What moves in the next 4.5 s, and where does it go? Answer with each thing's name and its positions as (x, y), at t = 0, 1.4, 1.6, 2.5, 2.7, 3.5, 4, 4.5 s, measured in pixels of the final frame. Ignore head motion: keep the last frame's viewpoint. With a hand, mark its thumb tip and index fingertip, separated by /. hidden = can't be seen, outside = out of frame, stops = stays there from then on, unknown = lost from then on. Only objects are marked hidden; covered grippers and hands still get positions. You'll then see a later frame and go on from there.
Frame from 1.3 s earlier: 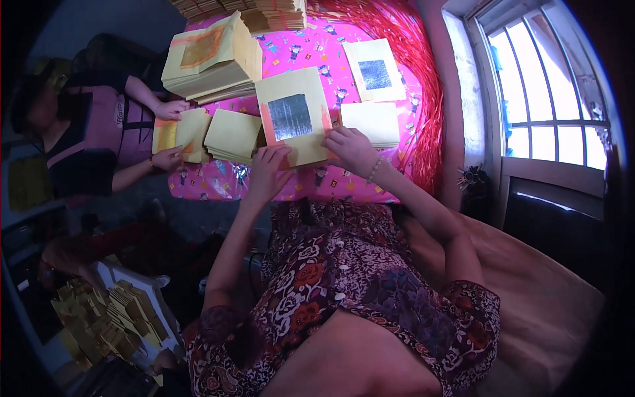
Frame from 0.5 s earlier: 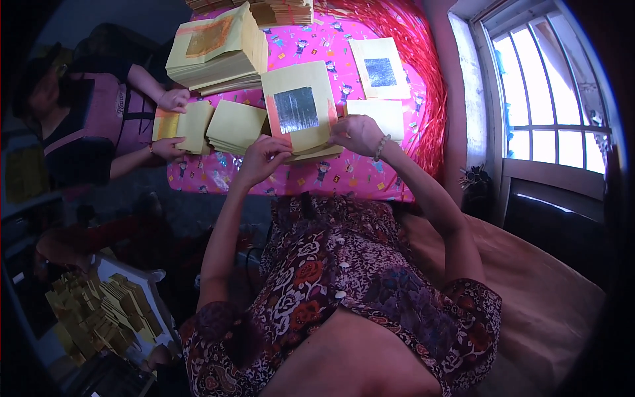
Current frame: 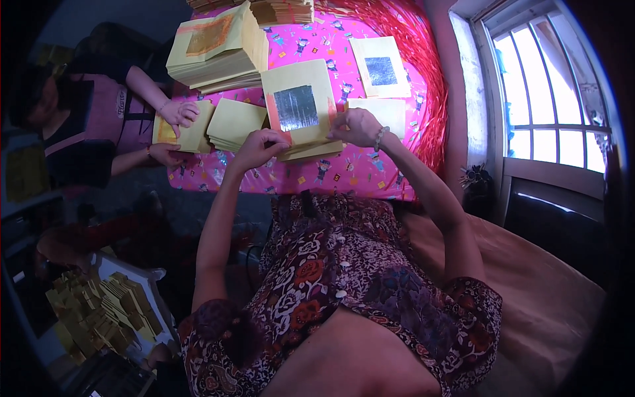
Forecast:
yellow joss paper with silver foil: (299, 107) (296, 105) (299, 101) (297, 90) stops
left hand: (286, 147)/(287, 146) (281, 140)/(278, 116) (277, 118)/(276, 112) (277, 103)/(265, 95) (277, 104)/(263, 93) (277, 106)/(264, 93) (289, 103)/(283, 100) (297, 111)/(286, 103)
right hand: (331, 136)/(337, 133) (329, 124)/(326, 116) (329, 117)/(327, 107) (324, 94)/(337, 99) (324, 96)/(337, 100) (324, 97)/(337, 100) (325, 91)/(338, 90) (313, 110)/(320, 104)

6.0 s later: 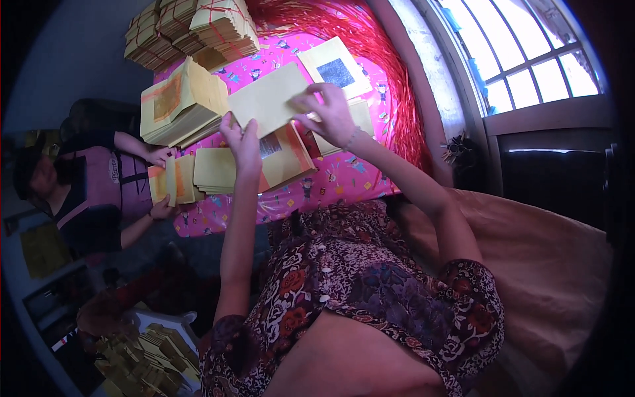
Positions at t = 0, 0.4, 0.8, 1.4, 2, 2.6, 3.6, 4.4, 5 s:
yellow joss paper with silver foil: (270, 101) (337, 119) (335, 127) (337, 128) (337, 118) stops
yellow joss paper with silver foil: (280, 154) (280, 154) (280, 154) (280, 154) (280, 154) (280, 154) (256, 140) stops
left hand: (253, 120)/(230, 112) (319, 131)/(303, 117) (320, 140)/(305, 131) (324, 141)/(301, 125) (320, 165)/(317, 147) (270, 190)/(263, 174) (260, 178)/(258, 176) stops
right hand: (301, 115)/(302, 97) (360, 123)/(361, 117) (356, 128)/(361, 124) (362, 132)/(368, 119) (354, 120)/(359, 108) (306, 172)/(305, 162) (296, 156)/(304, 150) (297, 155)/(304, 150) (298, 166)/(300, 153)

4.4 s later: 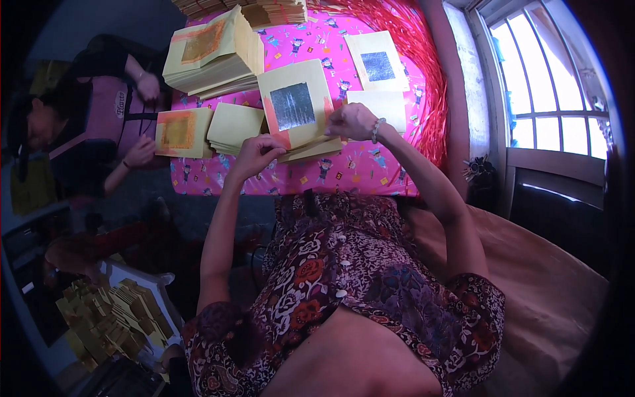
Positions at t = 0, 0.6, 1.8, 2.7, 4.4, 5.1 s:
yellow joss paper with silver foil: (296, 105) (295, 105) (296, 89) (294, 89) (288, 78) (370, 109)
left hand: (282, 152)/(282, 150) (283, 147)/(280, 146) (276, 106)/(265, 98) (277, 104)/(269, 99) (262, 88)/(251, 84) (351, 119)/(336, 102)
right hand: (328, 133)/(335, 130) (328, 144)/(332, 132) (323, 97)/(337, 102) (321, 96)/(337, 103) (309, 100)/(312, 93) (389, 121)/(396, 118)

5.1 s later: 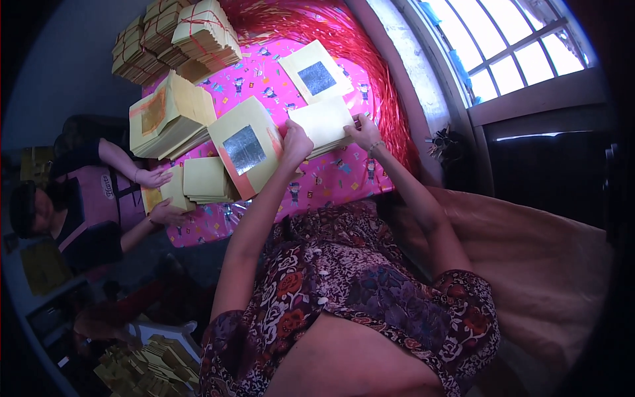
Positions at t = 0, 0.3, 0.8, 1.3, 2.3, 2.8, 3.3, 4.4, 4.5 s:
yellow joss paper with silver foil: (247, 148) (247, 148) (247, 148) (247, 148) (244, 149) (243, 149) (242, 147) (236, 126) (236, 126)
left hand: (306, 138)/(289, 126) (310, 145)/(289, 125) (310, 127)/(299, 107) (272, 190)/(260, 169) (254, 197)/(250, 182) (255, 197)/(249, 181) (257, 191)/(247, 173) (229, 145)/(221, 146) (230, 145)/(221, 146)
right hand: (344, 127)/(352, 121) (346, 130)/(353, 124) (349, 129)/(358, 115) (298, 169)/(293, 152) (283, 163)/(291, 157) (283, 162)/(291, 155) (282, 159)/(292, 152) (263, 123)/(282, 126) (264, 123)/(282, 126)

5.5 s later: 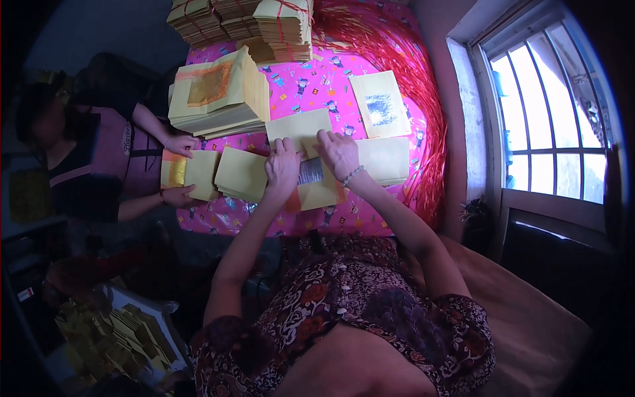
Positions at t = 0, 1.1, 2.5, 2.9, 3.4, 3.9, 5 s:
yellow joss paper with silver foil: (300, 135) (303, 131) (371, 162) (369, 162) hidden hidden hidden
left hand: (303, 153)/(287, 146) (294, 158)/(298, 164) (355, 174)/(360, 175) (358, 173)/(364, 174) (365, 175)/(364, 176) (383, 161)/(358, 163) (387, 168)/(361, 164)
right hand: (317, 148)/(325, 142) (319, 158)/(317, 152) (386, 165)/(396, 159) (381, 163)/(377, 134) (379, 165)/(370, 137) (388, 162)/(383, 137) (392, 164)/(378, 162)

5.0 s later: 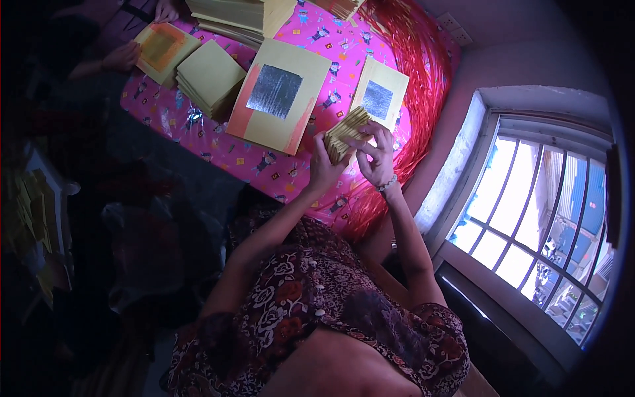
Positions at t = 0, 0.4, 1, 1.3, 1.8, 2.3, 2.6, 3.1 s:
yellow joss paper with silver foil: (277, 94) (277, 94) (277, 94) (277, 94) (277, 94) (277, 94) (295, 102) (298, 101)
stack of folded yellow papers: (346, 136) (347, 135) (344, 139) (330, 146) (333, 146) (358, 149) stops
left hand: (352, 153)/(329, 133) (354, 153)/(330, 133) (342, 146)/(321, 133) (324, 148)/(305, 139) (310, 179)/(307, 171) (242, 146)/(249, 124) (246, 142)/(251, 124) (248, 142)/(252, 124)
right hand: (360, 150)/(349, 140) (359, 149)/(348, 140) (362, 129)/(367, 110) (340, 146)/(356, 127) (323, 143)/(333, 120) (294, 155)/(301, 147) (301, 145)/(307, 144) (303, 140)/(308, 139)

